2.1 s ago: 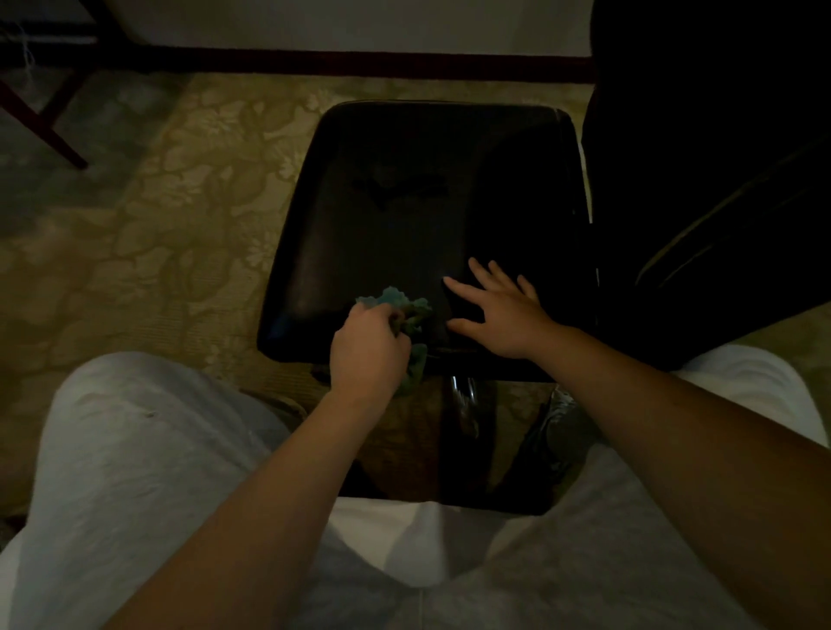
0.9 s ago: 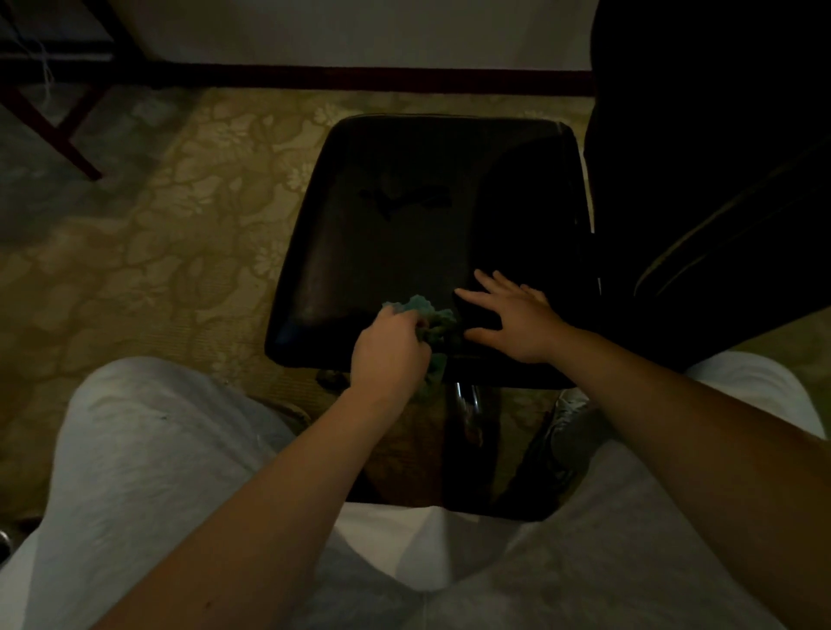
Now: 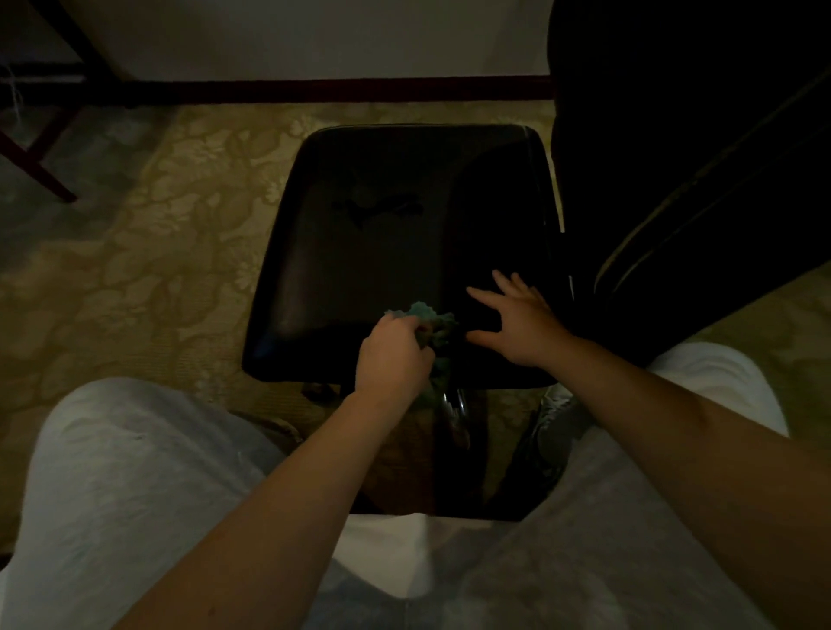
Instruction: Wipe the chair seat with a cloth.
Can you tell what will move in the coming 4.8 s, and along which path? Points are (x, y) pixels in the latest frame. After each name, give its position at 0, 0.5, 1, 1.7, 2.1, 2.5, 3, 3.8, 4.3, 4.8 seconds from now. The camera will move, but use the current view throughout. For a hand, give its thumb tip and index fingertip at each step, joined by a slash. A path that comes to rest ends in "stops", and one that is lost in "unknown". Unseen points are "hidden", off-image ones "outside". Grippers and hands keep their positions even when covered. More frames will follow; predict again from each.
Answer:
green cleaning cloth: (430, 331) (455, 325) (441, 327) (409, 328) (416, 332) (433, 343) (445, 345) (450, 345) (461, 342) (459, 344)
left hand: (428, 342)/(424, 323) (461, 345)/(459, 313) (392, 384)/(387, 319) (389, 369)/(381, 318) (396, 369)/(384, 317) (399, 369)/(386, 316) (398, 368)/(385, 315) (398, 369)/(388, 315) (400, 368)/(389, 316) (401, 373)/(394, 318)
right hand: (464, 333)/(469, 282) (476, 327)/(474, 286) (399, 384)/(413, 334) (420, 368)/(403, 306) (430, 370)/(421, 325) (452, 367)/(459, 313) (474, 360)/(458, 333) (463, 371)/(451, 351) (456, 377)/(452, 361) (449, 389)/(439, 363)

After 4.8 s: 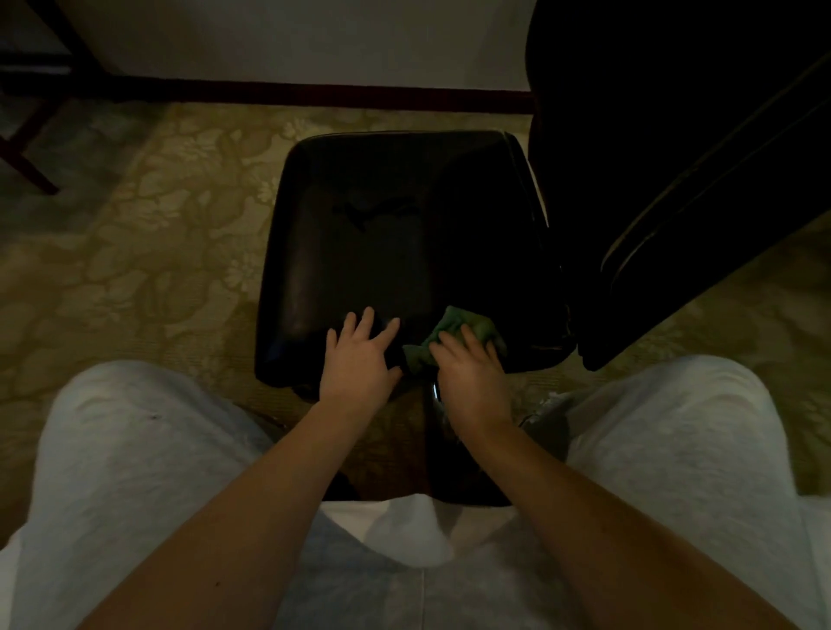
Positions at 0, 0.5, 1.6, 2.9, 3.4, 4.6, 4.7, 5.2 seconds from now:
green cleaning cloth: (456, 335) (481, 329) (500, 334) (533, 338) (525, 327) (545, 299) (544, 297) (540, 273)
left hand: (400, 362)/(395, 310) (407, 359)/(394, 310) (407, 359)/(394, 310) (451, 349)/(431, 292) (448, 350)/(430, 293) (461, 345)/(443, 292) stops
right hand: (445, 378)/(436, 353) (484, 354)/(467, 333) (510, 374)/(490, 349) (538, 355)/(525, 329) (528, 344)/(518, 322) (561, 307)/(554, 296) (561, 307)/(554, 299) (555, 288)/(542, 265)

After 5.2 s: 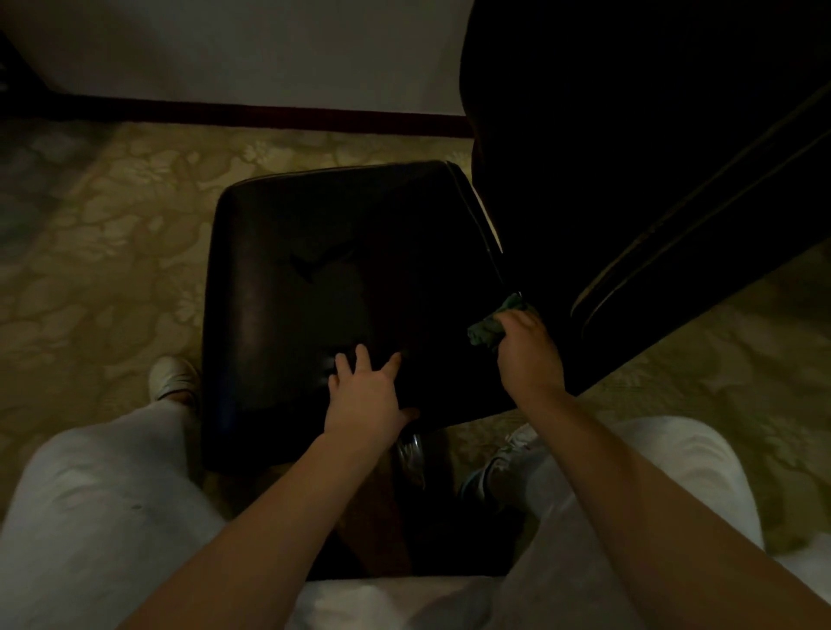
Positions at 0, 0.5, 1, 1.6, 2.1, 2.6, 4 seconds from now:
green cleaning cloth: (497, 322) (496, 324) (492, 307) (488, 340) (497, 343) (498, 312) (498, 301)
left hand: (415, 405)/(398, 344) (414, 396)/(403, 315) (427, 393)/(412, 316) (407, 400)/(404, 311) (425, 399)/(411, 309) (438, 395)/(415, 308) (443, 390)/(415, 306)
right hand: (512, 339)/(499, 313) (504, 359)/(508, 321) (500, 327)/(506, 301) (495, 366)/(497, 326) (503, 367)/(504, 329) (503, 337)/(509, 299) (509, 318)/(508, 298)

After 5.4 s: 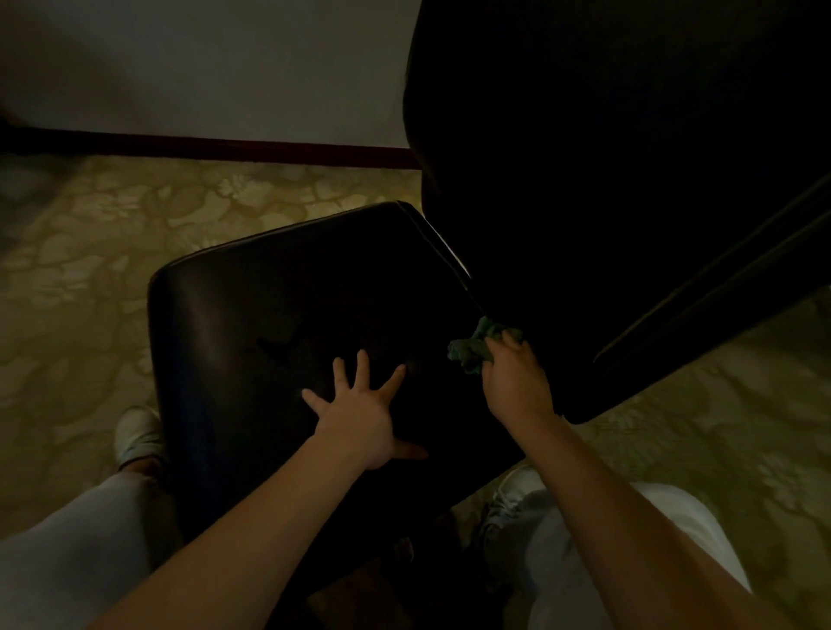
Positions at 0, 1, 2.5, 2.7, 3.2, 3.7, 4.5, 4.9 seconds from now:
green cleaning cloth: (479, 346) (468, 316) (461, 303) (455, 296) (455, 298) (455, 298) (453, 289) (438, 276)
left hand: (421, 454)/(408, 362) (420, 422)/(407, 339) (404, 387)/(392, 311) (407, 383)/(390, 310) (405, 385)/(390, 310) (390, 364)/(388, 296) (381, 361)/(368, 290) (381, 361)/(368, 292)
right hand: (490, 359)/(488, 334) (477, 326)/(475, 307) (470, 312)/(469, 296) (464, 304)/(462, 289) (467, 302)/(466, 294) (470, 305)/(471, 300) (466, 296)/(471, 291) (450, 283)/(449, 269)

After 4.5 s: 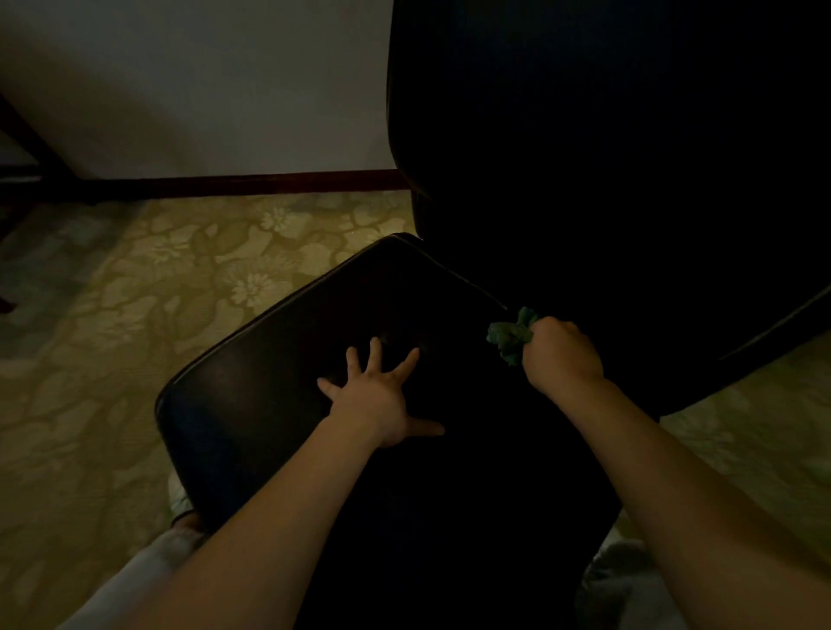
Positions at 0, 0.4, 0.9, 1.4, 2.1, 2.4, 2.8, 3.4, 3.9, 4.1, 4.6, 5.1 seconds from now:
green cleaning cloth: (515, 335) (497, 321) (497, 324) (500, 324) (498, 320) (495, 317) (481, 308) (473, 303) (486, 315) (471, 304) (478, 306) (438, 288)
black leather swivel chair: (396, 431) (391, 430) (391, 434) (398, 434) (404, 427) (400, 422) (399, 419) (403, 416) (400, 417) (404, 415) (395, 412) (396, 418)
left hand: (439, 429)/(420, 342) (439, 428)/(419, 344) (441, 429)/(418, 344) (439, 428)/(418, 344) (437, 427)/(419, 341) (440, 402)/(420, 328) (443, 405)/(418, 330) (441, 404)/(419, 329) (442, 406)/(421, 333) (442, 407)/(422, 334) (419, 376)/(404, 297) (408, 390)/(396, 317)
right hand: (532, 344)/(537, 336) (512, 329)/(510, 311) (515, 333)/(519, 327) (517, 328)/(515, 321) (512, 326)/(509, 314) (509, 320)/(508, 306) (494, 310)/(493, 300) (488, 307)/(487, 292) (500, 320)/(506, 307) (487, 306)/(485, 290) (490, 312)/(489, 293) (450, 294)/(445, 283)

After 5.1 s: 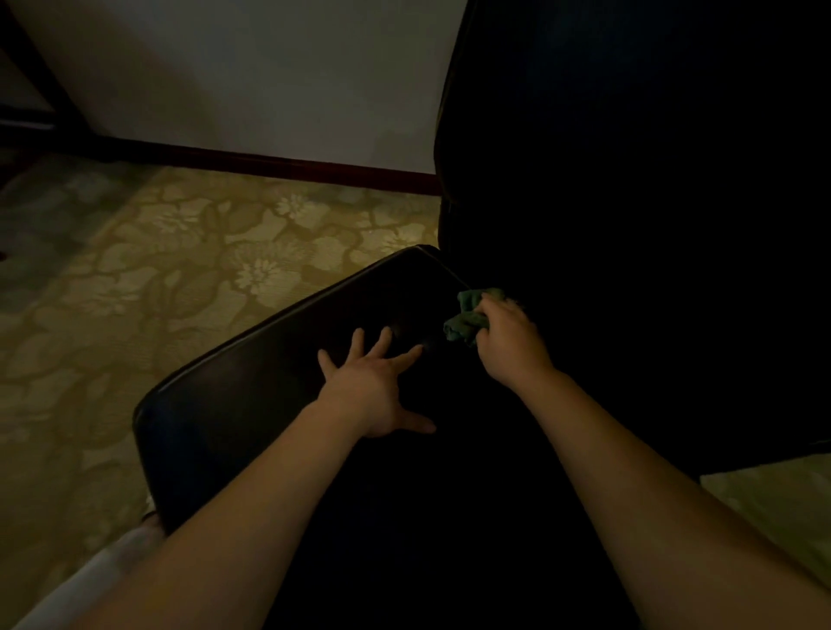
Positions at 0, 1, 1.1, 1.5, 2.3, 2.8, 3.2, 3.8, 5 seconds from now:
green cleaning cloth: (471, 314) (455, 312) (463, 316) (437, 306) (392, 294) (394, 299) (343, 297) (338, 298) (320, 289)
left hand: (428, 426)/(422, 340) (429, 418)/(403, 337) (416, 409)/(393, 325) (410, 417)/(383, 334) (412, 419)/(367, 346) (379, 426)/(364, 349) (370, 440)/(364, 358) (371, 445)/(357, 363) (357, 452)/(342, 358)
right hand: (484, 324)/(480, 309) (474, 324)/(471, 307) (481, 328)/(477, 308) (450, 320)/(453, 296) (406, 304)/(398, 293) (409, 311)/(407, 297) (360, 305)/(352, 286) (351, 315)/(355, 295) (337, 292)/(325, 277)

